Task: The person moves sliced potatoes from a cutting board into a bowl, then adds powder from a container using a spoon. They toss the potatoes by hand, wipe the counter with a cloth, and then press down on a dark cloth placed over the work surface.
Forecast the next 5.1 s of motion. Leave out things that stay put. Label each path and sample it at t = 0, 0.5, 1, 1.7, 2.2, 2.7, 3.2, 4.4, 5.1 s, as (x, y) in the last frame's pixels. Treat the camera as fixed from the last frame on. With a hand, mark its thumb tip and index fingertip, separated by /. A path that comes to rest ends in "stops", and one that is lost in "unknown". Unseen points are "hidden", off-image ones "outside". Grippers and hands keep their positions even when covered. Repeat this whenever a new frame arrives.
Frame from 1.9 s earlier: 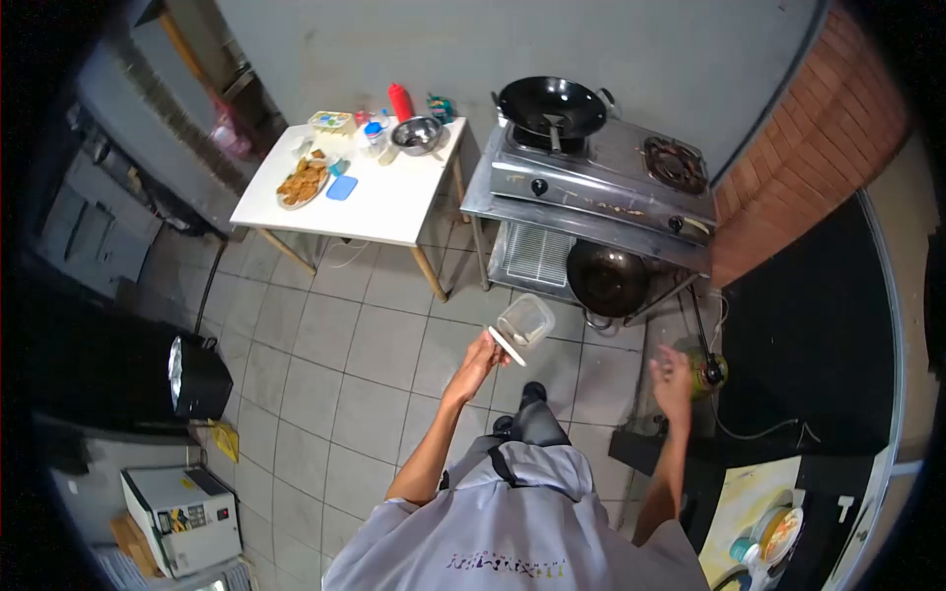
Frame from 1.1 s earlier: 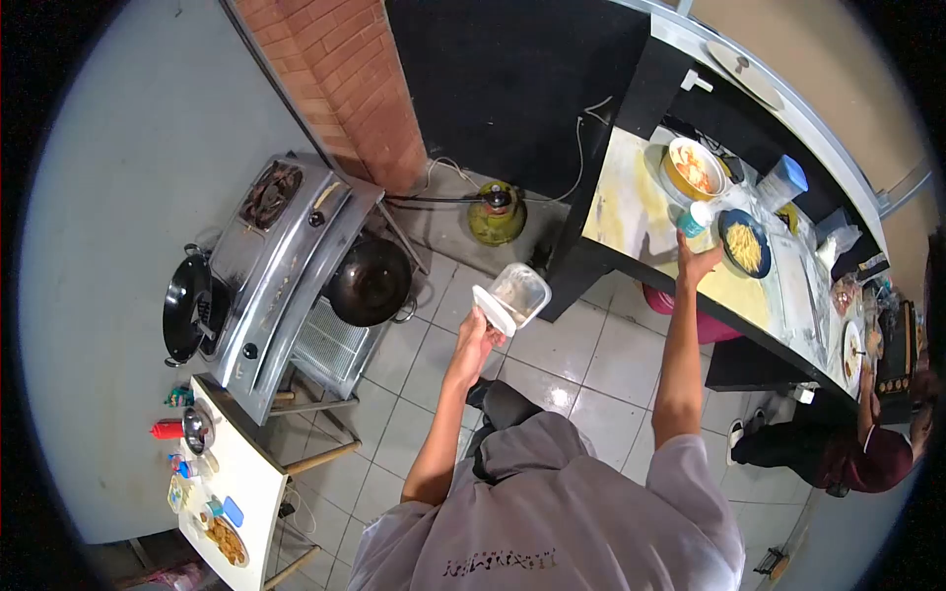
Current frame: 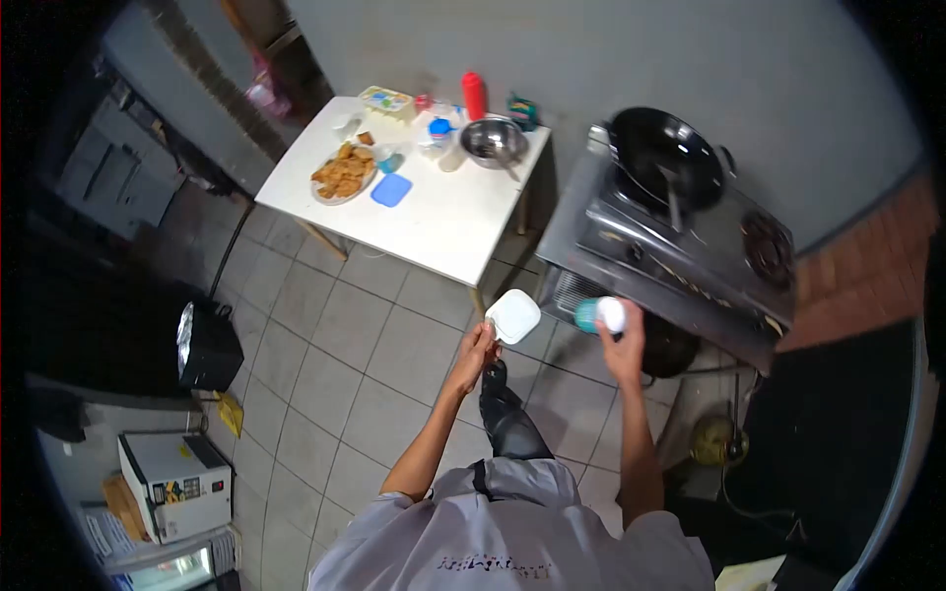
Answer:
clear container with white hinged lid: (513, 316) (423, 232) (423, 206) (423, 206) hidden hidden hidden hidden hidden
small teal jar with white lid: (600, 315) (455, 194) stops
left hand: (488, 318)/(495, 334) (409, 237)/(421, 249) (417, 223)/(417, 231) (651, 545)/(648, 542) outside outside outside outside outside
right hand: (599, 320)/(621, 299) (447, 203)/(459, 173) (531, 317)/(535, 314) (647, 559)/(651, 554) outside outside outside outside outside

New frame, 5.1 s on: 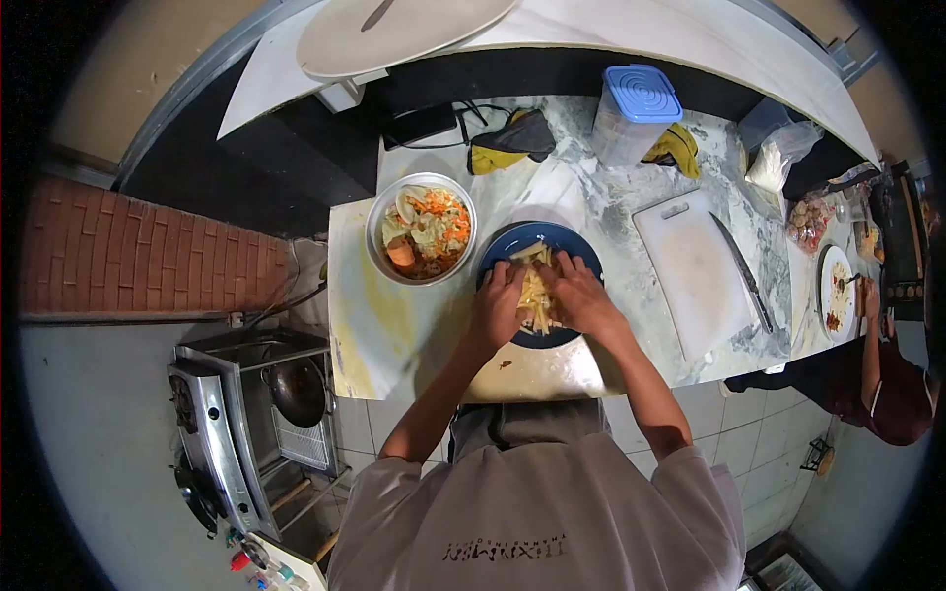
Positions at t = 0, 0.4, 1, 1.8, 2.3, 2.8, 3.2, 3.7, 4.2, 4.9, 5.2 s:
right hand: (554, 305)/(540, 259) (555, 291)/(543, 265) (559, 311)/(541, 261) (570, 312)/(550, 264) (550, 308)/(544, 266) (562, 311)/(551, 274) (552, 309)/(550, 262) (559, 307)/(546, 268) (550, 304)/(544, 258) (567, 312)/(556, 261) (551, 300)/(545, 253)

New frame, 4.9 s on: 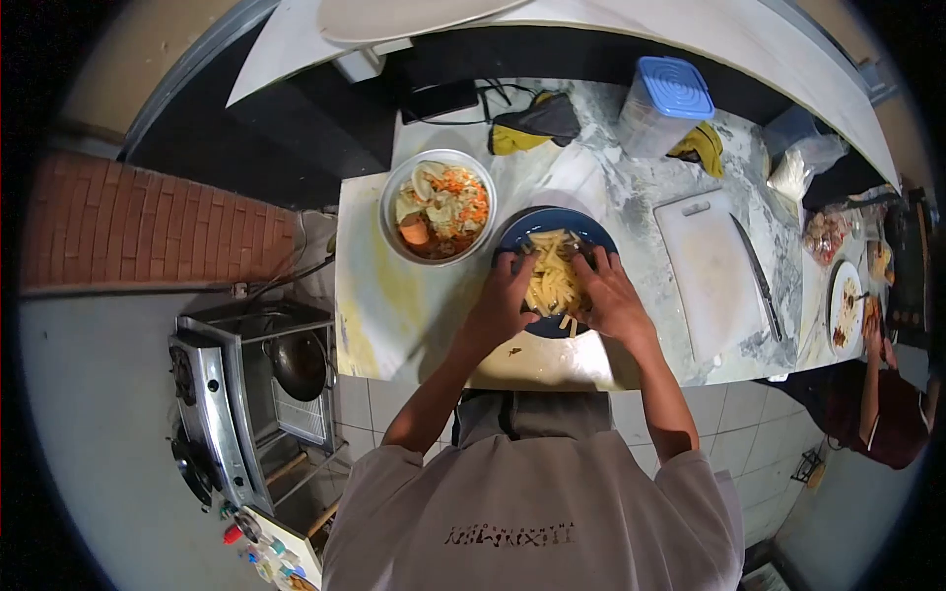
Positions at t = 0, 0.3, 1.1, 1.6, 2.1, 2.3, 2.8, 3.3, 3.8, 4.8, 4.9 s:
left hand: (537, 311)/(538, 249) (526, 295)/(535, 249) (529, 286)/(546, 241) (536, 305)/(548, 256) (541, 288)/(534, 231) (550, 294)/(541, 231) (551, 291)/(530, 237) (549, 287)/(532, 236) (554, 298)/(535, 233) (550, 278)/(528, 244) (551, 275)/(532, 246)
right hand: (583, 303)/(576, 250) (567, 289)/(564, 241) (554, 298)/(559, 238) (573, 297)/(565, 258) (568, 293)/(561, 247) (575, 287)/(569, 250) (572, 289)/(571, 236) (568, 282)/(563, 248) (577, 303)/(564, 243) (566, 292)/(567, 230) (561, 293)/(564, 231)

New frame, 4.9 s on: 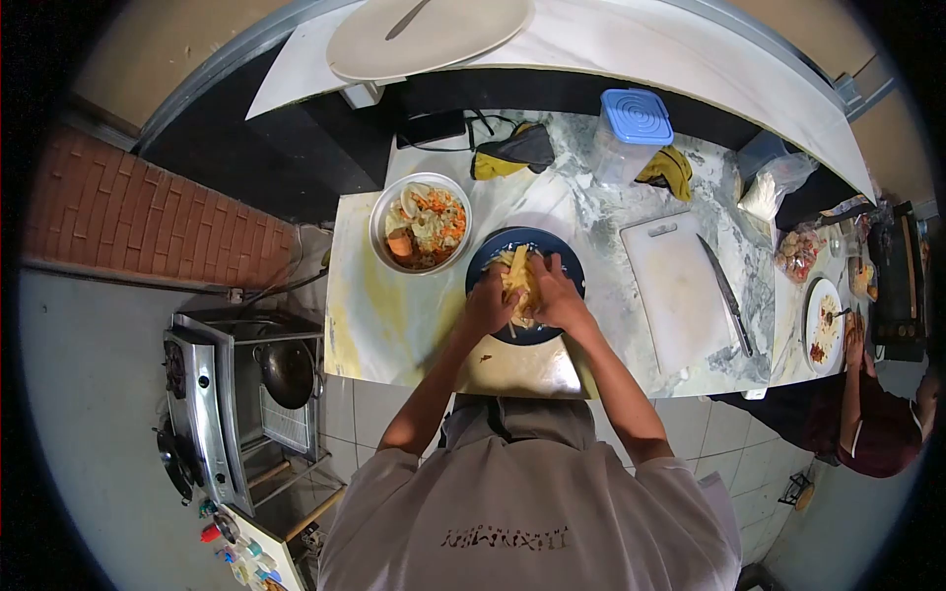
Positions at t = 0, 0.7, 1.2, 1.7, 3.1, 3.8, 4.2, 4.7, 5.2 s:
left hand: (521, 289)/(504, 262) (508, 298)/(494, 264) (527, 302)/(515, 267) (516, 309)/(510, 275) (515, 307)/(504, 260) (513, 301)/(510, 264) (519, 315)/(511, 263) stops
right hand: (529, 305)/(533, 248) (545, 311)/(525, 270) (529, 306)/(532, 258) (543, 318)/(527, 281) (543, 303)/(536, 262) (543, 300)/(534, 271) (549, 308)/(538, 265) (545, 299)/(537, 267) (538, 304)/(533, 260)

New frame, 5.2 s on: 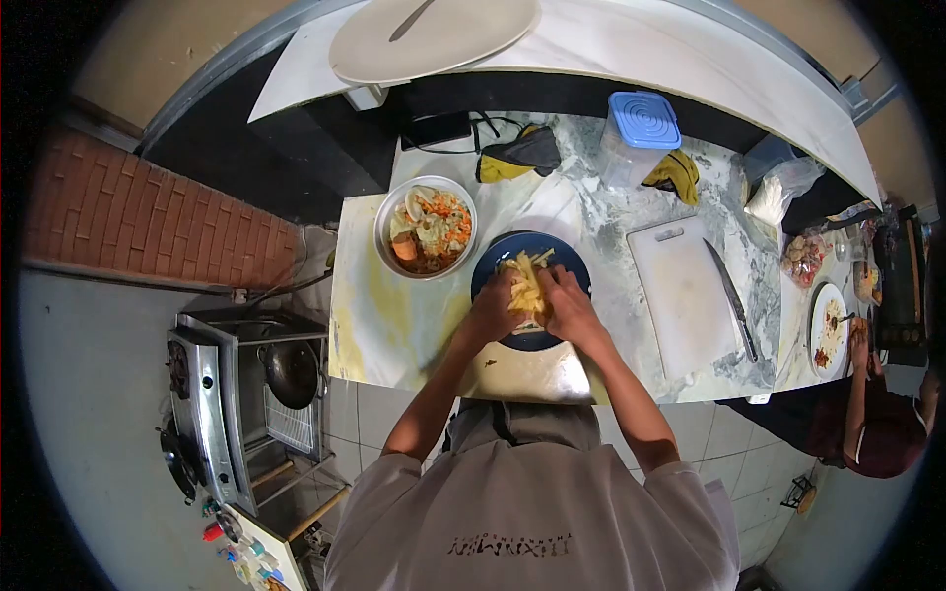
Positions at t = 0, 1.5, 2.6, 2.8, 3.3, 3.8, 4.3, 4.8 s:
left hand: (526, 313)/(518, 271) (526, 304)/(521, 273) (529, 308)/(526, 274) (521, 320)/(522, 279) (517, 306)/(521, 275) (526, 309)/(526, 276) (518, 303)/(518, 282) (524, 321)/(524, 292)

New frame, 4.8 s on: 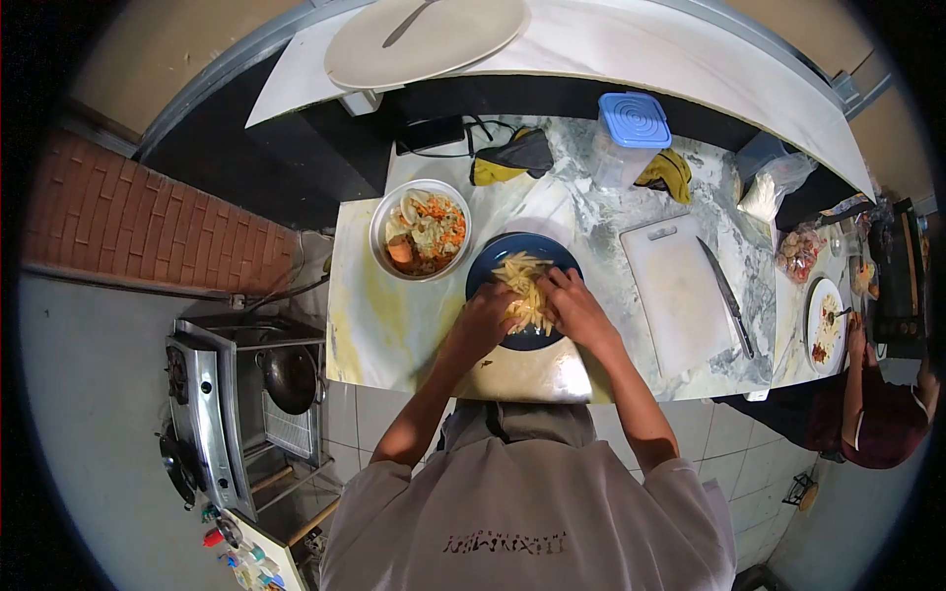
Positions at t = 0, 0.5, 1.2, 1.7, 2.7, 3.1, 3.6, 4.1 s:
left hand: (519, 321)/(519, 292) (507, 309)/(510, 282) (497, 312)/(502, 286) (497, 304)/(502, 280) (519, 317)/(525, 294) (506, 310)/(513, 291) (510, 313)/(510, 278) (518, 312)/(513, 261)
right hand: (547, 303)/(538, 274) (543, 300)/(537, 281) (541, 307)/(535, 290) (546, 309)/(539, 295) (553, 302)/(547, 284) (554, 301)/(549, 288) (541, 300)/(528, 276) (545, 286)/(536, 261)

